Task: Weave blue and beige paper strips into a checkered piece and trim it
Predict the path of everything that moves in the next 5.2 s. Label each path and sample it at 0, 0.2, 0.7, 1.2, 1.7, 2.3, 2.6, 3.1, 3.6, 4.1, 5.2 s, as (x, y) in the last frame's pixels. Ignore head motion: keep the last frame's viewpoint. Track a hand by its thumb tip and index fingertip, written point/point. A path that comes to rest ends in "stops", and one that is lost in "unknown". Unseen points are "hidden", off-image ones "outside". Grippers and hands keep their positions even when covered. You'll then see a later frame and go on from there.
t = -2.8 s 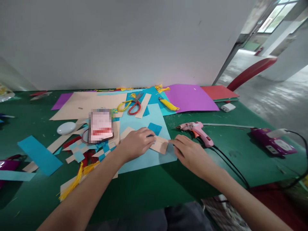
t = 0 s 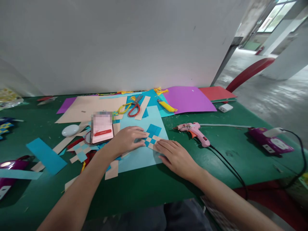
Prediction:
blue and beige woven paper piece: (151, 139) (152, 139) (154, 138) (155, 138) (156, 137) (153, 144) stops
left hand: (145, 143)/(149, 137) (148, 148)/(153, 140) (150, 147)/(154, 142) (150, 147)/(155, 138) (147, 139)/(155, 136) (149, 135)/(150, 130) (149, 138)/(150, 134) (154, 145)/(155, 141) (151, 145)/(154, 138) (152, 145)/(155, 142) (153, 148)/(155, 145)
right hand: (161, 156)/(155, 146) (163, 152)/(156, 144) (164, 152)/(157, 145) (164, 152)/(158, 146) (164, 150)/(159, 144) (180, 136)/(180, 129) (177, 138)/(180, 142) (172, 143)/(168, 138) (160, 160)/(154, 150) (163, 158)/(156, 149) (163, 157)/(158, 151)

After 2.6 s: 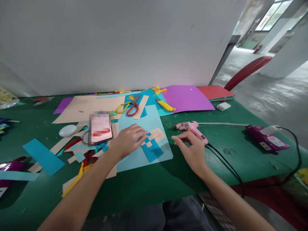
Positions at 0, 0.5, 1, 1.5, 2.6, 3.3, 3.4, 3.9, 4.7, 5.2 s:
left hand: (147, 137)/(148, 134) (152, 144)/(153, 141) (149, 145)/(152, 137) (150, 145)/(153, 141) (151, 148)/(153, 144) (152, 149)/(155, 143) (152, 149)/(155, 143) (155, 156)/(157, 142) stops
right hand: (175, 137)/(177, 141) (169, 142)/(166, 137) (158, 159)/(152, 149) (160, 157)/(154, 148) (161, 156)/(156, 150) (160, 158)/(155, 149) (160, 159)/(154, 150) (159, 156)/(154, 150) (160, 157)/(154, 149) (159, 155)/(154, 150)

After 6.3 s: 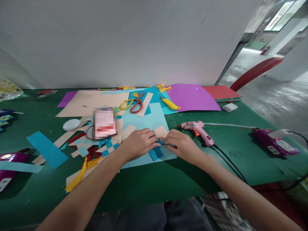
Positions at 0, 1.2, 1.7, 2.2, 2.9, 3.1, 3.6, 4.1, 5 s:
pink hot glue gun: (197, 129) (196, 128) (196, 127) (177, 130) (177, 130) (178, 129) (177, 131) (194, 126) (198, 127)
left hand: (159, 145)/(156, 142) (157, 139)/(154, 139) stops
right hand: (165, 145)/(164, 147) (198, 130)/(201, 131) (194, 133)/(201, 133) (180, 136)/(185, 136) (180, 137)/(185, 137) (180, 137)/(186, 136) (179, 137)/(184, 137) (193, 134)/(202, 133) (196, 133)/(205, 131)

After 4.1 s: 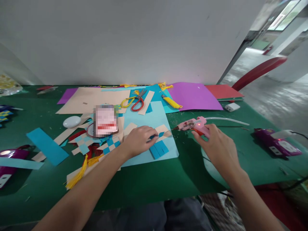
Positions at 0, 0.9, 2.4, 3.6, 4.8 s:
pink hot glue gun: (197, 125) (200, 126) (200, 126) (200, 126) (190, 122)
left hand: (157, 137)/(157, 138) (159, 136)/(159, 135) (161, 140)/(162, 134) (161, 134)/(162, 130) (154, 134)/(160, 127)
right hand: (195, 133)/(204, 132) (198, 132)/(207, 130) (197, 131)/(205, 131) (198, 131)/(205, 131) (189, 130)/(196, 128)

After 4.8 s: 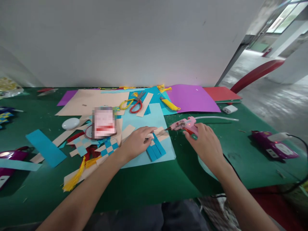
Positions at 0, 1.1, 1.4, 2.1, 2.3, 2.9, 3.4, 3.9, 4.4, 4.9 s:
pink hot glue gun: (187, 124) (170, 126) (170, 126) (170, 125) (172, 126) (193, 122) (195, 125) (194, 126) (196, 128) (196, 128)
left hand: (151, 137)/(157, 130) (144, 140)/(151, 139) (145, 139)/(150, 141) (145, 139)/(150, 141) (145, 139)/(150, 141) (151, 137)/(154, 139) (153, 140)/(159, 137) (154, 141)/(158, 139) (153, 138)/(157, 137) (146, 137)/(156, 136)
right hand: (186, 132)/(193, 130) (174, 132)/(178, 130) (173, 132)/(177, 129) (174, 132)/(177, 129) (175, 132)/(178, 129) (192, 128)/(199, 127) (194, 130)/(201, 129) (193, 127)/(201, 126) (162, 154)/(158, 145) (161, 156)/(158, 145)

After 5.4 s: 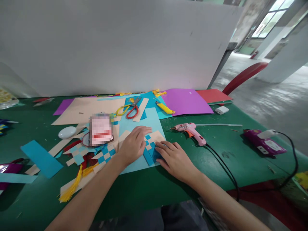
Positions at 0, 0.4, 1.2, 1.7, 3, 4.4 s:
blue and beige woven paper piece: (151, 146) (151, 147) (150, 147) (147, 141) stops
pink hot glue gun: (190, 130) (190, 130) (190, 130) (190, 130) (188, 130) (159, 135)
left hand: (142, 140)/(152, 133) (145, 144)/(156, 141) (148, 138)/(148, 127) (144, 137)/(145, 134) (145, 144)/(145, 142) (144, 145)/(145, 141)
right hand: (157, 160)/(155, 149) (158, 160)/(155, 149) (158, 158)/(155, 149) (160, 156)/(157, 149) (188, 136)/(195, 136) (165, 143)/(169, 141)

